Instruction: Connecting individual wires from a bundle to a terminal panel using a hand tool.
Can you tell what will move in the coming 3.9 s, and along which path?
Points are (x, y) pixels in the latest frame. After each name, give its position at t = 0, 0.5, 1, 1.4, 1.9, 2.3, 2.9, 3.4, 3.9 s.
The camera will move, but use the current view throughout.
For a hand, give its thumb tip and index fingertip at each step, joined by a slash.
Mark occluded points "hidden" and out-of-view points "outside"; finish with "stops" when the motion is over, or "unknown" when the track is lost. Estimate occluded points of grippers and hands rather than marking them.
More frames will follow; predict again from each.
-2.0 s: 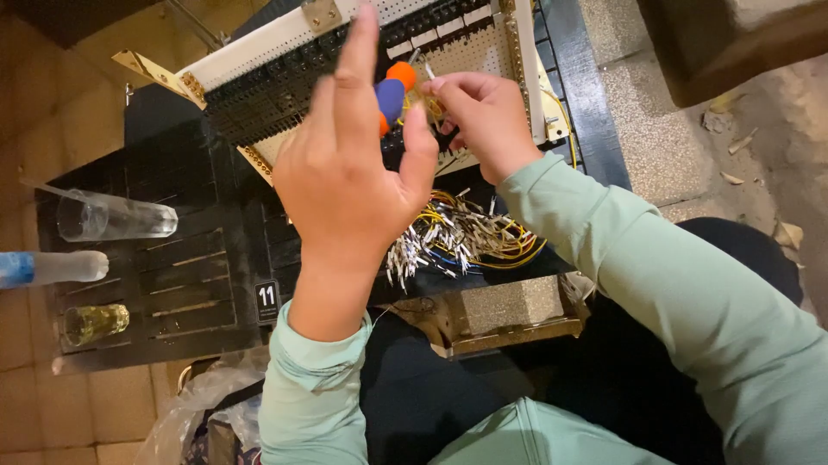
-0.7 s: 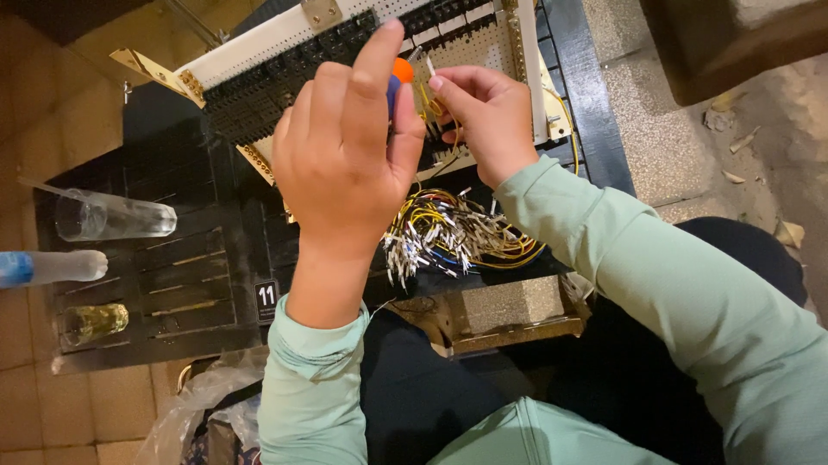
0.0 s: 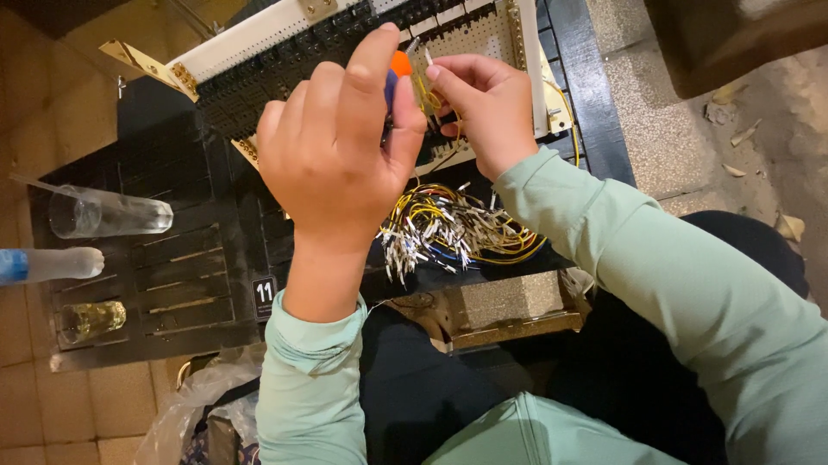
orange and blue screwdriver: (393, 79) (413, 94) (410, 90) (407, 86) (405, 82) (399, 82) (400, 78) (403, 68) (329, 119)
yellow wire with white ends: (453, 120) (453, 126) (453, 124) (453, 122) (456, 130) (455, 130) (452, 122) (457, 128) (431, 83)
left hand: (399, 78)/(383, 32) (418, 80)/(411, 50) (406, 125)/(414, 54) (384, 119)/(406, 47) (437, 107)/(438, 81) (423, 95)/(437, 72) (384, 122)/(426, 88) (388, 123)/(436, 90) (354, 159)/(348, 146)
right hand: (431, 70)/(429, 69) (426, 60)/(424, 64) (421, 58)/(423, 64) (420, 59)/(426, 61) (430, 64)/(432, 58) (425, 62)/(429, 60) (429, 85)/(427, 63) (435, 87)/(426, 77) (422, 95)/(429, 76)

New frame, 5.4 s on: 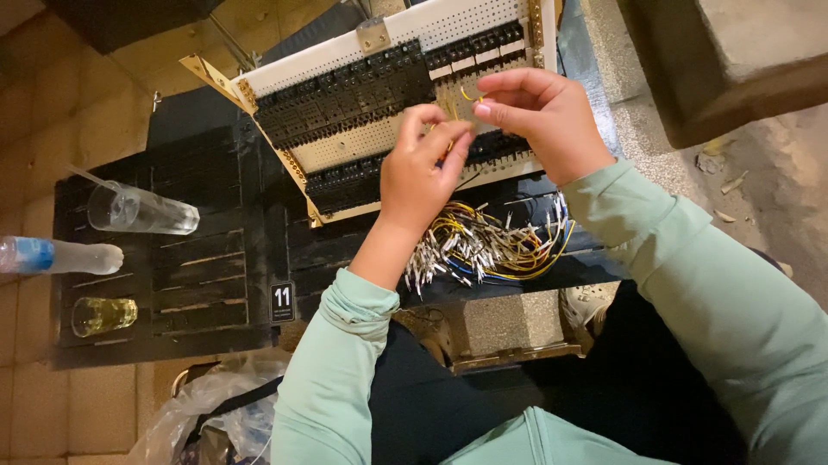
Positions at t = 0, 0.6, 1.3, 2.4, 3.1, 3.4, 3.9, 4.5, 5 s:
orange and blue screwdriver: hidden hidden (432, 130) (438, 132) (436, 133) (437, 138) (438, 132) (408, 171) (376, 212)
yellow wire with white ends: (468, 97) (465, 106) (467, 106) (470, 101) (474, 109) (467, 119) (473, 112) (466, 123) (466, 124)
left hand: (468, 137)/(468, 128) (457, 103)/(476, 86) (449, 114)/(464, 91) (474, 122)/(467, 112) (469, 121)/(467, 110) (459, 126)/(462, 111) (466, 113)/(468, 98) (443, 116)/(445, 98) (395, 189)/(398, 151)
right hand: (477, 112)/(480, 87) (458, 124)/(483, 90) (478, 118)/(474, 75) (480, 100)/(485, 102) (485, 109)/(482, 106) (474, 118)/(470, 114) (475, 121)/(474, 119) (473, 131)/(480, 140) (476, 131)/(482, 137)

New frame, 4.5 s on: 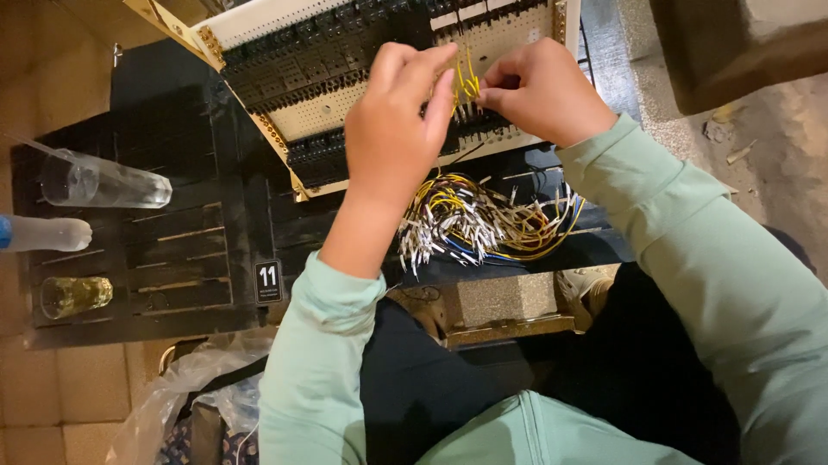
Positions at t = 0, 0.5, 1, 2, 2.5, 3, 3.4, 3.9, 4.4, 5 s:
orange and blue screwdriver: (407, 143) (370, 195) (398, 203) (463, 151) (486, 167) (486, 179) (484, 175) (486, 166) (494, 182) (486, 181)
left hand: (448, 76)/(451, 54) (393, 167)/(396, 121) (407, 208)/(423, 135) (467, 178)/(466, 161) (519, 233)/(525, 227) (511, 237)/(514, 233) (510, 235)/(516, 228) (507, 219)/(529, 200) (524, 240)/(533, 233) (484, 199)/(521, 212)
right hand: (479, 94)/(487, 104) (482, 93)/(488, 101) (480, 101)/(481, 95) (475, 111)/(481, 104) (484, 96)/(483, 99) (486, 96)/(484, 101) (479, 97)/(481, 100) stops

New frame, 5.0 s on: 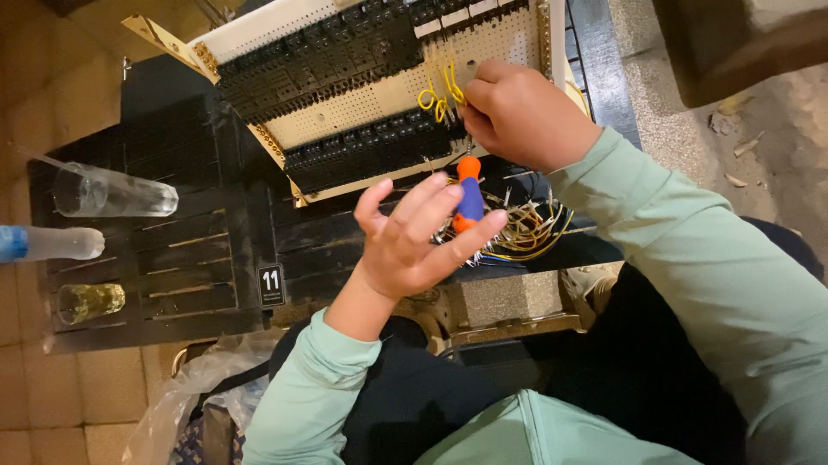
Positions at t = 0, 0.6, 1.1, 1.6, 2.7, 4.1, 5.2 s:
orange and blue screwdriver: (468, 186) (465, 178) (464, 183) (424, 85) (467, 82) (477, 182) (481, 179)
left hand: (468, 203)/(502, 215) (473, 231)/(491, 227) (472, 218)/(492, 216) (426, 121)/(423, 98) (513, 107)/(465, 79) (500, 214)/(502, 212) (474, 193)/(514, 157)
right hand: (463, 105)/(486, 113) (466, 106)/(468, 102) (467, 104)/(470, 102) (448, 93)/(458, 66) (470, 75)/(465, 83) (484, 125)/(476, 111) (491, 136)/(481, 107)

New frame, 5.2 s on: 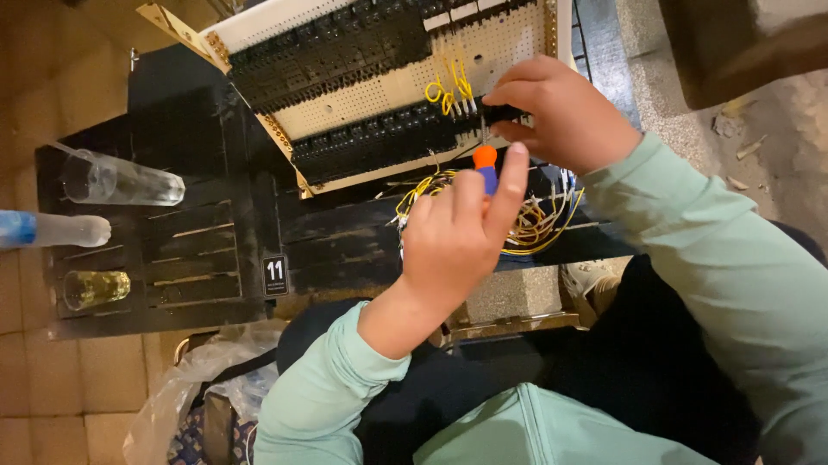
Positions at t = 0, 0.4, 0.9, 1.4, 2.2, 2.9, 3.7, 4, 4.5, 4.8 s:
orange and blue screwdriver: (485, 169) (483, 160) (397, 175) (421, 186) (445, 196) (461, 181) (464, 170) stops
black wire with white ends: hidden hidden hidden hidden (477, 161) (492, 116) (486, 109) (482, 105) stops
left hand: (478, 183)/(518, 147) (522, 180)/(510, 143) (403, 164)/(396, 126) (436, 226)/(429, 224) (480, 188)/(477, 186) (499, 173)/(494, 148) (494, 161)/(494, 139) stops
right hand: (495, 130)/(486, 100) (502, 186)/(513, 183) (464, 212)/(483, 217) (479, 203)/(484, 194) (461, 155)/(465, 138) (481, 62)/(481, 59) (467, 52)/(467, 48) (466, 45)/(464, 46) stops

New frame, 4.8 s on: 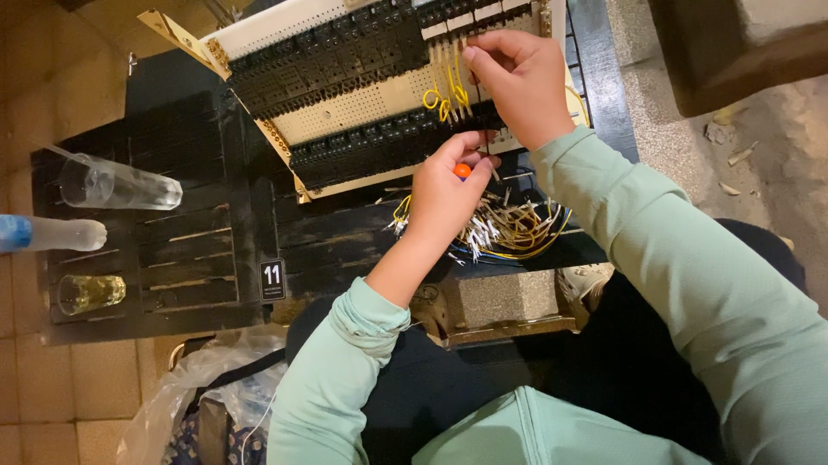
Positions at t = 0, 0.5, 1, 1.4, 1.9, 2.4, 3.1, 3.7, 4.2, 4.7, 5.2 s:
orange and blue screwdriver: (462, 171) (461, 169) (395, 137) (435, 75) (458, 56) (458, 57) (472, 63) (478, 66) (407, 58) (319, 92) (466, 135)
black wire with white ends: (483, 110) (481, 106) (470, 83) (473, 87) (476, 87) (473, 86) hidden hidden (492, 120) (494, 62) (484, 77)
left hand: (490, 162)/(494, 140) (488, 161)/(493, 137) (393, 127)/(359, 80) (458, 81)/(435, 69) (471, 88)/(459, 62) (451, 85)/(451, 28) (452, 90)/(496, 57) (473, 89)/(518, 56) (403, 117)/(380, 73) (274, 104)/(220, 67) (505, 118)/(499, 124)
right hand: (468, 51)/(465, 55) (467, 49)/(464, 54) (461, 41)/(465, 49) (464, 45)/(469, 51) (467, 45)/(468, 52) (464, 46)/(470, 53) (470, 49)/(476, 53) (467, 41)/(478, 47) (473, 114)/(473, 112) (511, 51)/(505, 57) (484, 74)/(486, 78)

